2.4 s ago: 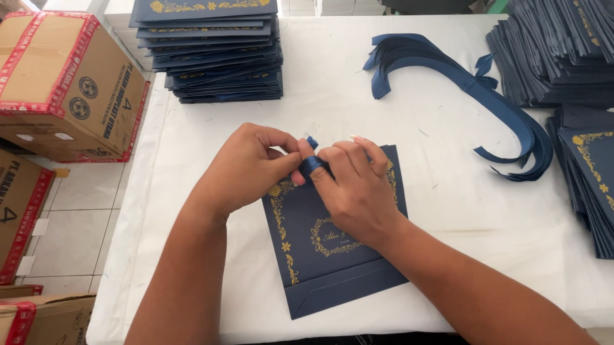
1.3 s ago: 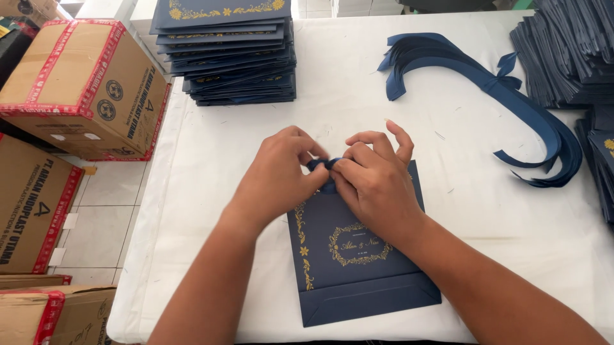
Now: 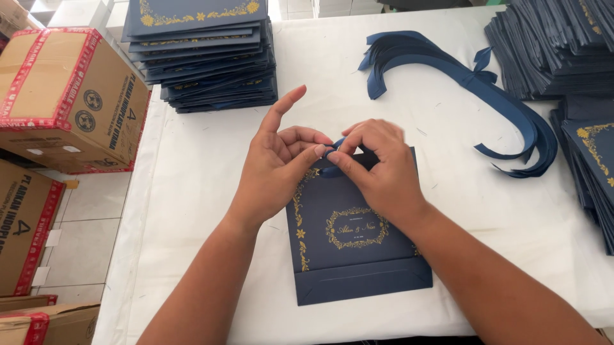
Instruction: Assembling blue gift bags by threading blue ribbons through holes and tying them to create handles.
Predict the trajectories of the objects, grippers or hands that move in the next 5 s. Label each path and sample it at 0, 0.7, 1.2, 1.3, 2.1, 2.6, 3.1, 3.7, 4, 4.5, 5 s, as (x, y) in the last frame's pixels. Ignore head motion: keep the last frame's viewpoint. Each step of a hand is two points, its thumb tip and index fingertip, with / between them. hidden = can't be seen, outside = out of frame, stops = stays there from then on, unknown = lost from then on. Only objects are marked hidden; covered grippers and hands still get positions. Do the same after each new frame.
navy gift bag with gold print: (357, 228) (358, 245) (361, 244) (362, 245) (359, 252) (363, 247) (363, 251) (369, 251) (362, 253) (371, 253) (354, 248)
blue ribbon handle: (332, 153) (335, 161) (340, 158) (344, 158) (340, 173) (348, 167) (332, 150) (335, 142) (332, 145) (333, 146) (350, 148)
left hand: (323, 151)/(302, 89) (322, 147)/(290, 106) (338, 151)/(341, 146) (340, 157)/(341, 148) (330, 177)/(331, 168) (336, 167)/(338, 162) (323, 141)/(325, 143) (325, 140)/(327, 129) (325, 139)/(327, 137) (316, 132)/(327, 131) (339, 157)/(346, 151)
right hand: (330, 153)/(342, 152) (330, 154)/(339, 157) (341, 149)/(347, 151) (342, 151)/(346, 153) (332, 170)/(346, 162) (336, 167)/(353, 159) (337, 154)/(336, 147) (343, 141)/(334, 145) (341, 144)/(335, 153) (341, 146)/(334, 159) (335, 156)/(337, 145)

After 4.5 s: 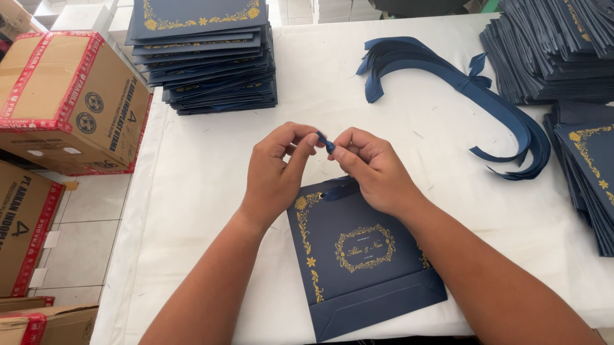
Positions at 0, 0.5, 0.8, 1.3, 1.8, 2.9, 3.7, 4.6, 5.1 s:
navy gift bag with gold print: (366, 252) (350, 248) (350, 248) (349, 247) (349, 248) (369, 247) (422, 244) (412, 243) (413, 245)
blue ribbon handle: (329, 148) (346, 150) (353, 153) (345, 157) (350, 162) (373, 143) (446, 226) (437, 205) (438, 207)
left hand: (313, 134)/(324, 133) (335, 159)/(343, 153) (333, 157)/(341, 152) (341, 166)/(344, 154) (342, 165)/(347, 164) (314, 204)/(311, 179) (474, 320)/(430, 210) (372, 211)/(388, 211) (366, 212)/(387, 211)
right hand: (337, 148)/(331, 161) (331, 157)/(334, 147) (340, 154)/(341, 153) (343, 151)/(344, 152) (351, 159)/(354, 157) (382, 123)/(380, 113) (469, 223)/(506, 133) (473, 208)/(519, 146) (472, 212)/(541, 169)

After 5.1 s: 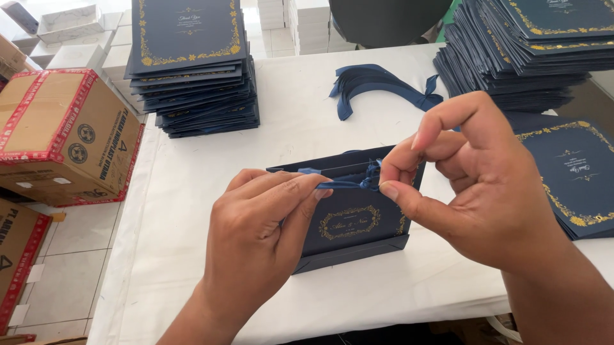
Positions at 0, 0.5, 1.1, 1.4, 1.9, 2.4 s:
navy gift bag with gold print: (347, 213) (358, 225) (364, 225) (354, 223) (349, 228) (331, 211)
blue ribbon handle: (363, 182) (413, 116) (389, 157) (349, 232) (334, 204) (316, 162)
left hand: (311, 190)/(328, 190) (351, 212)/(323, 188) (334, 250)/(337, 212) (342, 263)/(338, 200) (344, 214)/(335, 198) (301, 157)/(286, 138)
right hand: (389, 186)/(424, 148) (444, 108)/(446, 99) (418, 142)/(406, 157) (365, 243)/(383, 253) (371, 234)/(367, 206) (351, 174)/(350, 156)

